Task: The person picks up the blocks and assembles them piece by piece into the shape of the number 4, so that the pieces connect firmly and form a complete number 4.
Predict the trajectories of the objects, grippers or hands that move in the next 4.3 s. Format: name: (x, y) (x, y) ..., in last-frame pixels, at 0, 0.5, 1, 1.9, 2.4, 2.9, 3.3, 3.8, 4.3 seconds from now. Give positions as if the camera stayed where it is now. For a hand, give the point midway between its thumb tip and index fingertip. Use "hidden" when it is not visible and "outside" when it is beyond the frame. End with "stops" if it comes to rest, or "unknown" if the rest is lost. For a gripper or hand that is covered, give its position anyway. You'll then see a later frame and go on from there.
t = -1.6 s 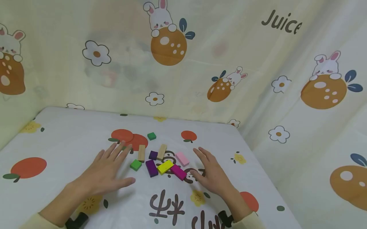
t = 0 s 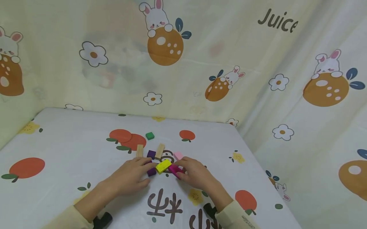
magenta rectangular block: (175, 170) (176, 170) (175, 170) (174, 172) (172, 178) (167, 185) stops
left hand: (160, 170) (160, 178) (159, 181) stops
right hand: (181, 169) (180, 171) (178, 169) (177, 171) (175, 176) (172, 182) (170, 184) (167, 186) (167, 180)

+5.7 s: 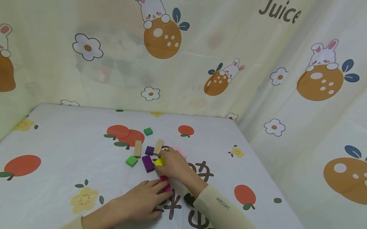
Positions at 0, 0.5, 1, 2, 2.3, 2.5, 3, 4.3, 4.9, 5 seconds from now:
yellow rectangular block: (161, 162) (161, 161) (162, 164) (165, 169) stops
right hand: (164, 160) (165, 159) (164, 161) (170, 169) (170, 169) (170, 169) (169, 170) (168, 156) (161, 152) (160, 152)

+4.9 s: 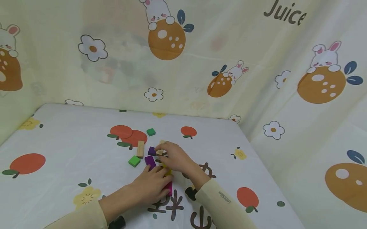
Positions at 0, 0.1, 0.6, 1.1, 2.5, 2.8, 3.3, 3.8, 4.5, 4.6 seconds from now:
small dark purple square block: (152, 151) (152, 151) (153, 151) (152, 151) (154, 148) (155, 148) (160, 151) (164, 152) (168, 155) (168, 155)
right hand: (164, 153) (163, 152) (160, 150) (159, 148) (160, 147) (162, 147) (166, 149) (170, 150) (174, 153) (174, 153)

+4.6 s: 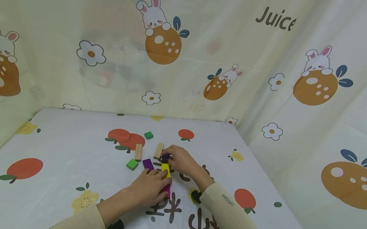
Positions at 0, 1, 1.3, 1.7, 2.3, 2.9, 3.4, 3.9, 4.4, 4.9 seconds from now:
right hand: (171, 156) (172, 159) (172, 159) (171, 159) (171, 159) (172, 159) (179, 152) (181, 151) (180, 152) (180, 156)

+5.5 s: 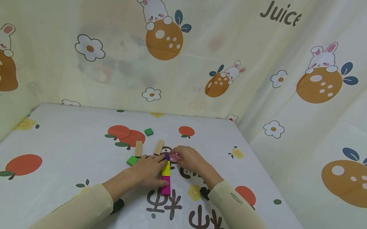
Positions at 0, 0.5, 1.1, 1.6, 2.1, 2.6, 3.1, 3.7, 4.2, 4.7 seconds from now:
right hand: (180, 156) (179, 156) (180, 157) (179, 157) (178, 157) (177, 158) (171, 168) stops

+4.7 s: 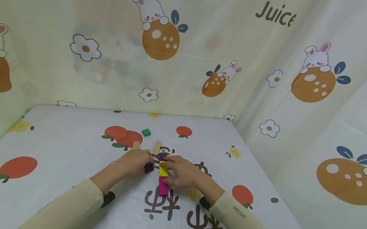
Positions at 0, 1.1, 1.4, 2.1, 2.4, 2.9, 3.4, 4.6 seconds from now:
long purple rectangular block: (149, 167) (153, 160) (154, 158) (156, 157) (156, 157) (156, 157) (156, 157) hidden
left hand: (157, 166) (160, 160) (160, 158) (161, 158) (161, 157) (161, 157) (162, 158) (170, 168)

